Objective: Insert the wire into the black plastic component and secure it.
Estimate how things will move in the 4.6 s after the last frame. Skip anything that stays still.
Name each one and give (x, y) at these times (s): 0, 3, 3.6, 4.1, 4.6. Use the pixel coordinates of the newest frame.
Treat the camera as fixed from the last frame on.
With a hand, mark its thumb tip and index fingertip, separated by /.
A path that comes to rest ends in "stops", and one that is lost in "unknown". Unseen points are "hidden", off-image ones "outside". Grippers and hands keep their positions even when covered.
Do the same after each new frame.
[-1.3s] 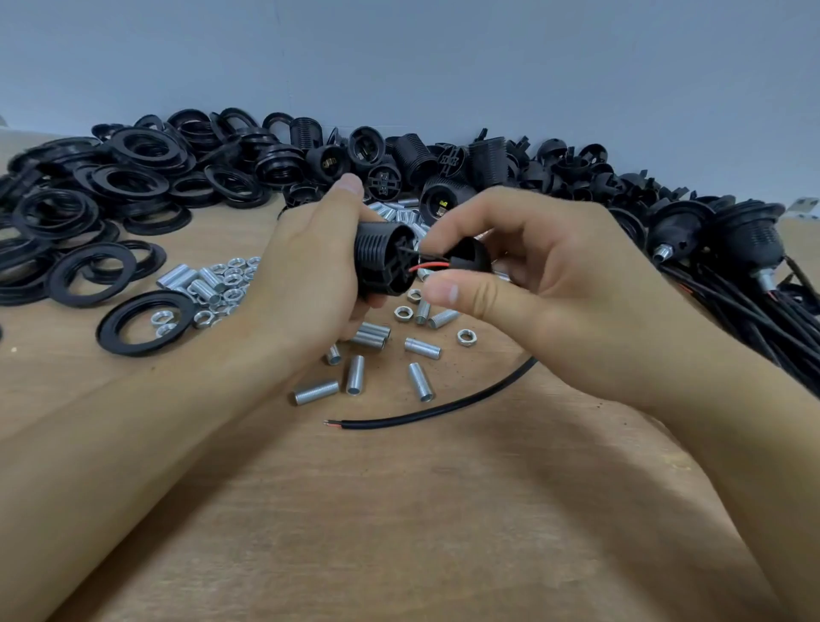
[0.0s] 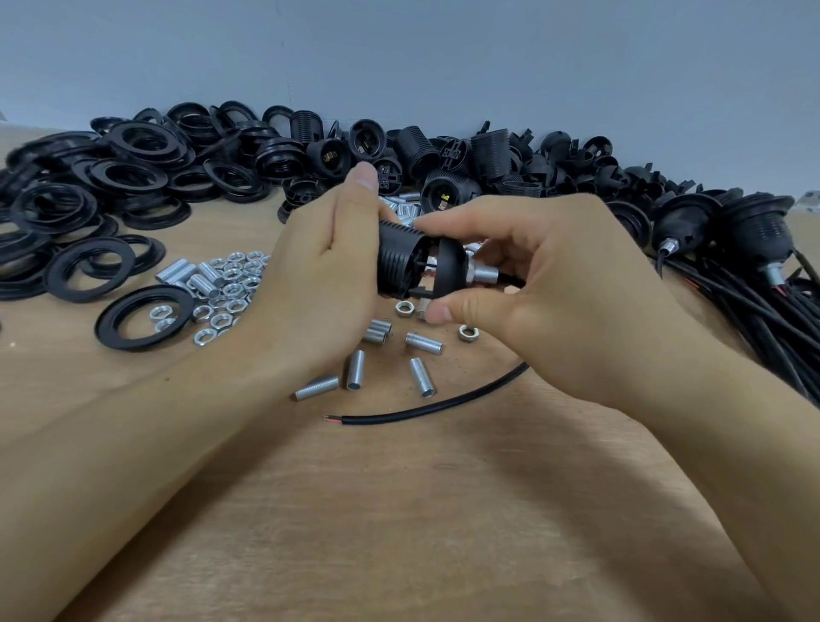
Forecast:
black threaded lamp socket body: (400, 259) hidden hidden (501, 135) (457, 188)
black socket cap with metal fitting: (454, 268) hidden (429, 281) (554, 154) (508, 200)
black cable with red wire: (442, 405) hidden (434, 407) (479, 391) (466, 396)

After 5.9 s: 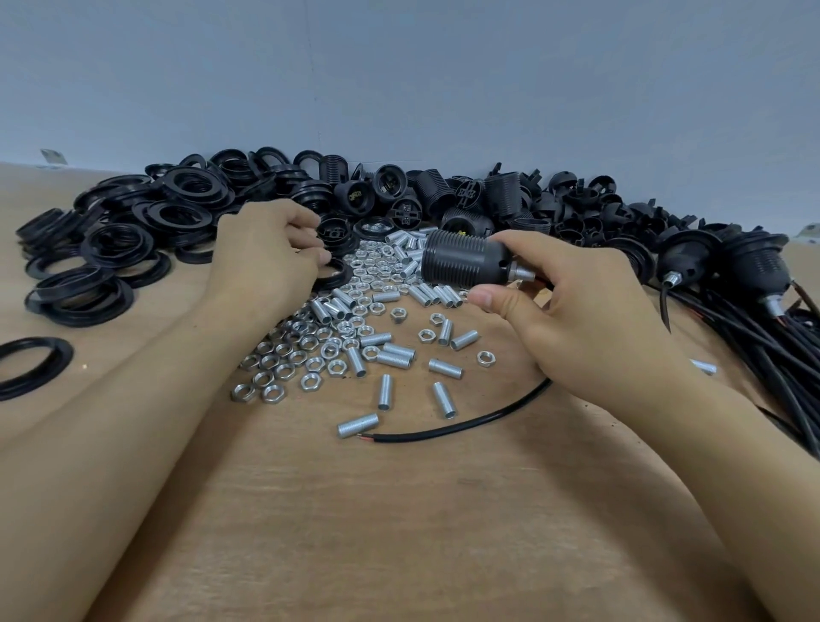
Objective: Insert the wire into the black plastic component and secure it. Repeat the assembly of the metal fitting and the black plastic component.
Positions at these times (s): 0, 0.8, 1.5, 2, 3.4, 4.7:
black threaded lamp socket body: (454, 259) (454, 257) (462, 275) (456, 270) (455, 279) (459, 280)
black socket cap with metal fitting: (498, 264) (495, 268) (506, 282) (498, 276) (493, 279) (494, 284)
black plastic shade ring: (329, 274) (406, 258) (428, 271) (432, 262) (428, 281) (431, 273)
left hand: (322, 252)/(318, 229) (404, 239)/(413, 216) (426, 233)/(453, 237) (408, 292)/(439, 204) (445, 240)/(440, 226) (389, 183)/(444, 223)
right hand: (474, 285)/(471, 260) (468, 292)/(482, 250) (488, 314)/(487, 254) (474, 290)/(468, 269) (469, 297)/(467, 280) (474, 295)/(466, 288)

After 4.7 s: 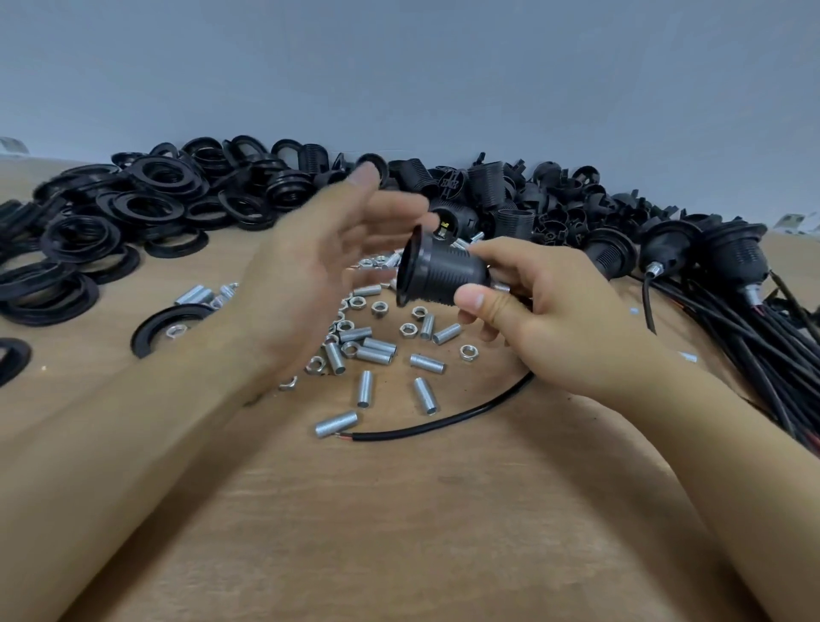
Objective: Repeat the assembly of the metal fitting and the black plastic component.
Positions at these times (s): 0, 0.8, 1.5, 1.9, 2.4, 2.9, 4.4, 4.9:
black threaded lamp socket body: (439, 272) (467, 242) (607, 252) (621, 250) stops
black socket cap with metal fitting: (475, 276) (496, 249) (585, 272) (588, 266) (588, 266) (588, 266) hidden hidden
black cable with red wire: (461, 415) (476, 413) (489, 404) (471, 405) stops
black plastic shade ring: (410, 265) (435, 235) (609, 239) (616, 240) (616, 240) (616, 240) hidden hidden
threaded metal tube: hidden hidden hidden hidden (470, 301) (461, 295) (443, 244) (448, 245)
metal hex nut: hidden hidden hidden hidden hidden (371, 281) (428, 241) (435, 245)
left hand: (364, 171)/(424, 213) (387, 186)/(424, 223) (381, 292)/(376, 277) (368, 292)/(377, 271) (384, 296)/(406, 286) (373, 271)/(385, 280) (434, 232)/(431, 230) (430, 244)/(441, 251)
right hand: (455, 288)/(448, 280) (472, 265)/(464, 245) (608, 252)/(623, 245) (472, 300)/(459, 299) (487, 296)/(462, 279) (483, 294)/(458, 289) (460, 247)/(468, 230) (463, 248)/(474, 229)

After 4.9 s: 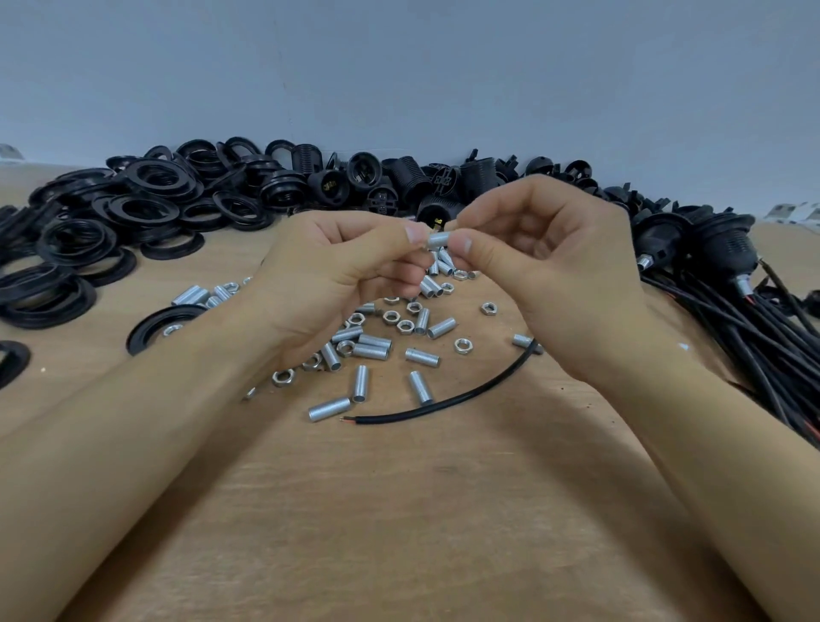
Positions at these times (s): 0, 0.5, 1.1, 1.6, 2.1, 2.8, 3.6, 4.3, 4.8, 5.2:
threaded metal tube: (439, 240) (436, 240) (449, 248) (453, 248) (473, 241) (534, 224) (505, 236) (508, 234) (501, 239) (499, 241)
metal hex nut: (427, 240) (425, 240) (437, 246) (444, 248) (466, 241) (529, 221) (501, 235) (504, 234) (497, 239) (495, 241)
black round plastic socket part: (309, 223) (309, 223) (309, 223) (309, 223) (309, 223) (309, 223) (323, 244) (327, 236) stops
left hand: (422, 239)/(433, 246) (415, 240)/(435, 246) (370, 225)/(405, 183) (366, 188)/(411, 174) (392, 217)/(403, 204) (312, 256)/(311, 261) (355, 253)/(331, 223) (467, 243)/(453, 195) (387, 164)/(379, 172) (372, 194)/(357, 177)
right hand: (454, 243)/(465, 224) (453, 236)/(454, 230) (458, 229)/(462, 223) (466, 224)/(473, 212) (485, 217)/(490, 211) (537, 234)/(544, 215) (515, 232)/(520, 223) (517, 229)/(522, 223) (510, 235)/(514, 225) (504, 238)/(508, 229)

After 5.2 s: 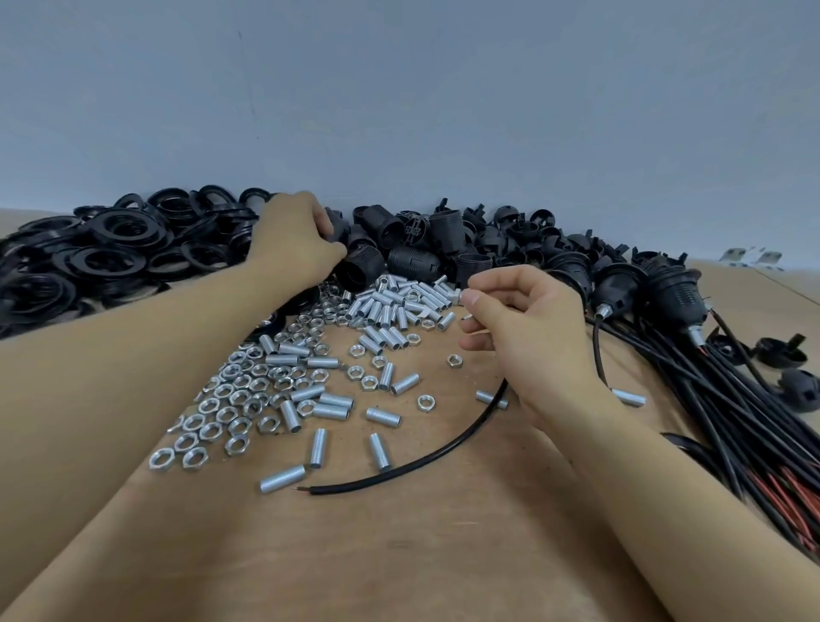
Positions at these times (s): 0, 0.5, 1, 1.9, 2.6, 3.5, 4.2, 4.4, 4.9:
threaded metal tube: (460, 298) (457, 291) (405, 302) (380, 347) (386, 338) (390, 345) (389, 347) (392, 345) (394, 335)
metal hex nut: (456, 298) (451, 293) (399, 301) (381, 347) (386, 338) (388, 346) (387, 347) (389, 345) (393, 335)
black threaded lamp socket body: (333, 226) (365, 319) (346, 298) hidden hidden hidden hidden hidden hidden
left hand: (342, 244)/(327, 229) (343, 320)/(364, 289) (319, 286)/(364, 272) (395, 356)/(388, 331) (384, 349)/(384, 324) (391, 357)/(385, 337) (383, 363)/(395, 336) (384, 362)/(392, 336) (380, 339)/(385, 328)
right hand: (465, 294)/(468, 287) (458, 264)/(454, 286) (412, 316)/(409, 289) (393, 345)/(395, 336) (399, 341)/(399, 328) (399, 348)/(402, 333) (399, 345)/(399, 336) (404, 341)/(404, 332) (406, 337)/(404, 333)

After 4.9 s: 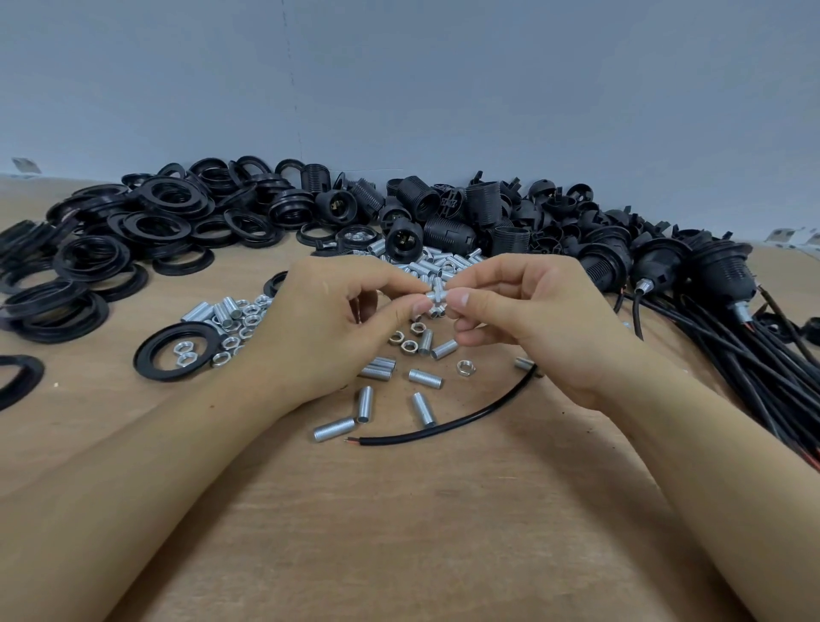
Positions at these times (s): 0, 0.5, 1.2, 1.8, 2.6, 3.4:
threaded metal tube: (438, 298) (482, 289) (518, 289) (451, 249) (437, 267) (399, 293)
metal hex nut: (437, 298) (479, 289) (515, 289) (449, 248) (434, 267) (393, 293)
black domed socket cap: hidden hidden hidden (425, 280) (409, 262) (371, 297)
left hand: (425, 301)/(429, 291) (377, 285)/(375, 275) (378, 273)/(383, 275) (442, 306)/(432, 243) (436, 289)/(415, 222) (363, 210)/(404, 271)
right hand: (451, 300)/(448, 296) (480, 281)/(484, 282) (530, 285)/(523, 279) (460, 258)/(440, 254) (447, 265)/(442, 265) (408, 299)/(405, 288)

